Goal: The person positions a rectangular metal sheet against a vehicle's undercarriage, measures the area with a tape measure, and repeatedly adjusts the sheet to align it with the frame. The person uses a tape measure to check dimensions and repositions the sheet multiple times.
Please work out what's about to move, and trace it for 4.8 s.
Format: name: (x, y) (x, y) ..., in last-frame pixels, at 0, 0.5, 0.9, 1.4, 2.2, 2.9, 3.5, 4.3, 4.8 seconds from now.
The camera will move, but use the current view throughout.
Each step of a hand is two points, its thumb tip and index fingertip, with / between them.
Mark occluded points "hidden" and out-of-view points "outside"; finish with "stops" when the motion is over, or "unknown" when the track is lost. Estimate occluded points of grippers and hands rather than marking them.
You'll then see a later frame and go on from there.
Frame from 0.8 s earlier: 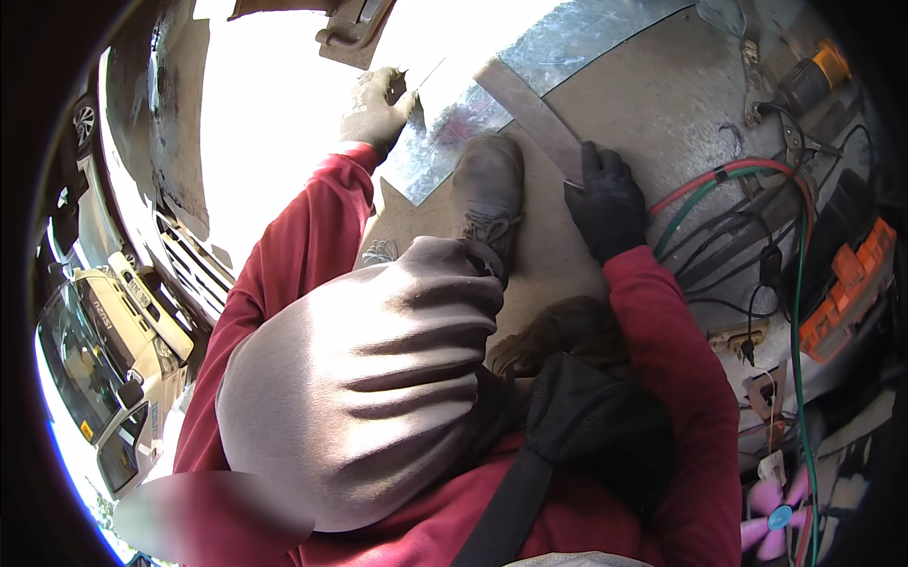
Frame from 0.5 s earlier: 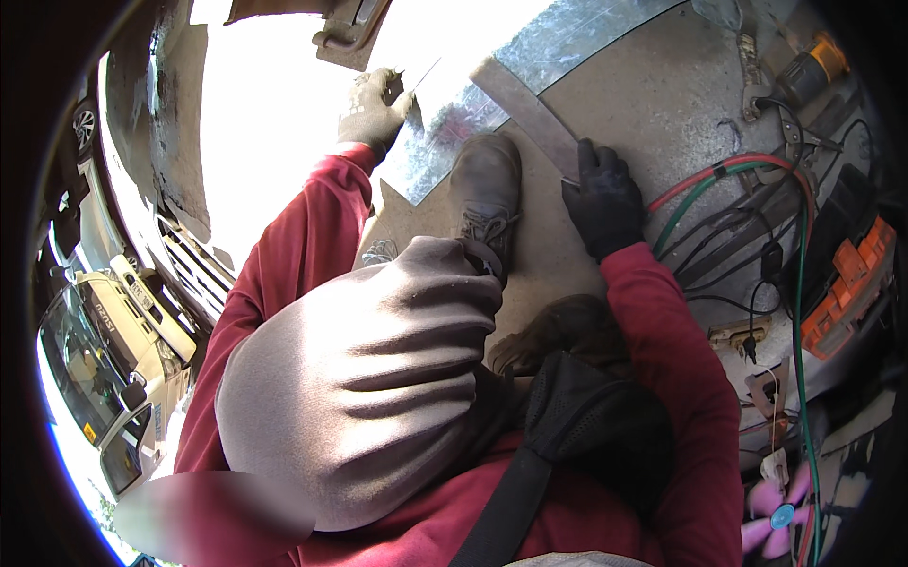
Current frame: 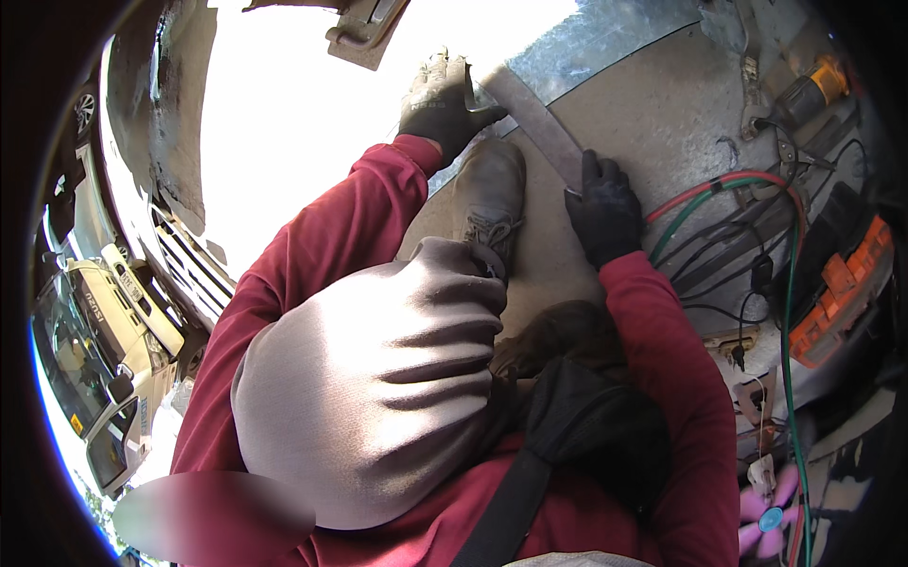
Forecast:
steel L-shaped framing square: (536, 122) (555, 142) (575, 170) (573, 176) (574, 167) (571, 166) (557, 159) (659, 168) (849, 246)
teal-handled scriber: hidden (586, 138) (530, 74) (489, 43) (513, 56) (608, 167) (606, 200) (751, 260) (843, 321)
left hand: (504, 109)/(469, 67) (513, 116)/(477, 83) (516, 110)/(481, 83) (521, 110)/(495, 97) (518, 110)/(487, 91) (514, 112)/(483, 88) (490, 121)/(470, 62) (634, 42)/(651, 24) (733, 81)/(799, 48)
right hand: (572, 190)/(591, 153) (572, 149)/(590, 120) (532, 88)/(543, 69) (488, 50)/(501, 45) (512, 61)/(519, 46) (608, 181)/(615, 167) (606, 221)/(613, 211) (674, 252)/(681, 249) (824, 309)/(827, 289)

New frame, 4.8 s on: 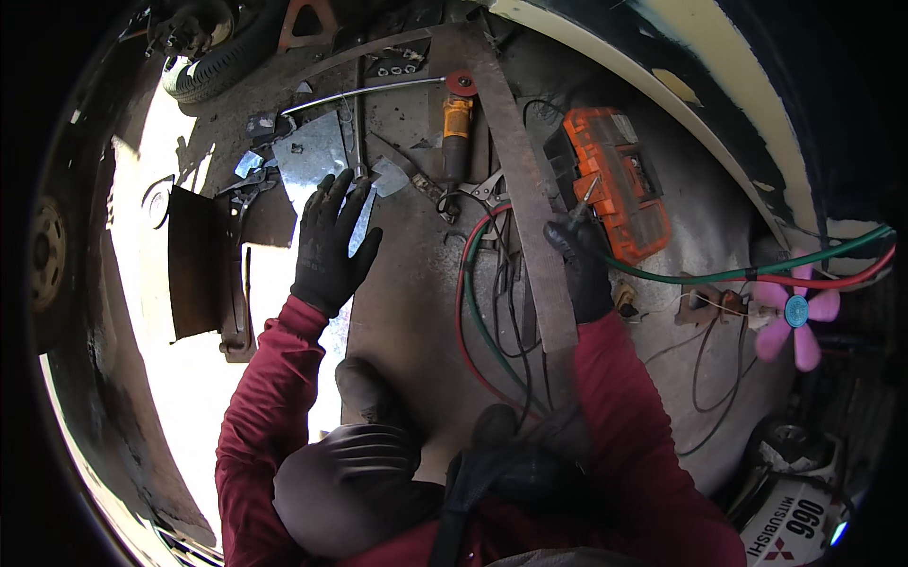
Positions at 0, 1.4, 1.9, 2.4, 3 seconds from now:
galvanized metal sheet: (338, 315) (338, 315) (338, 315) (316, 290) (337, 288)
left hand: (371, 231)/(364, 181) (310, 380)/(278, 367) (328, 377)/(283, 362) (315, 329)/(293, 328) (299, 310)/(302, 329)
right hand: (556, 229)/(552, 218) (610, 213)/(640, 189) (608, 207)/(642, 185) (604, 208)/(636, 184) (608, 212)/(644, 189)

